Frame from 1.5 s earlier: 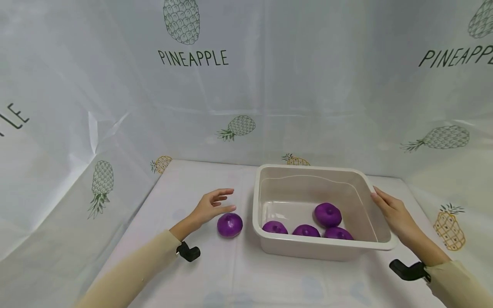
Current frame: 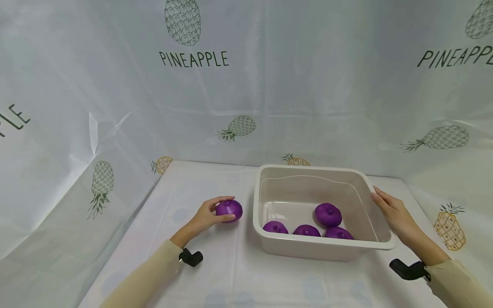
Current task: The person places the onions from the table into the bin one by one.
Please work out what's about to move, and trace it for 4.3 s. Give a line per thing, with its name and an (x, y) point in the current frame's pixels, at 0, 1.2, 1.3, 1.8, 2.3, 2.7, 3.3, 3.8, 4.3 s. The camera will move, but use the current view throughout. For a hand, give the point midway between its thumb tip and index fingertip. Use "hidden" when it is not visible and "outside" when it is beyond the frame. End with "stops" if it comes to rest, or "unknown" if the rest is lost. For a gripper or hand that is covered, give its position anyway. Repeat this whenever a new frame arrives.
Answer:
purple onion: (229, 210) (294, 180) (297, 186) (306, 191) (304, 206) (305, 206) (298, 212) (297, 213) (295, 214)
left hand: (234, 209) (305, 178) (309, 185) (319, 195) (316, 213) (316, 214) (311, 218) stops

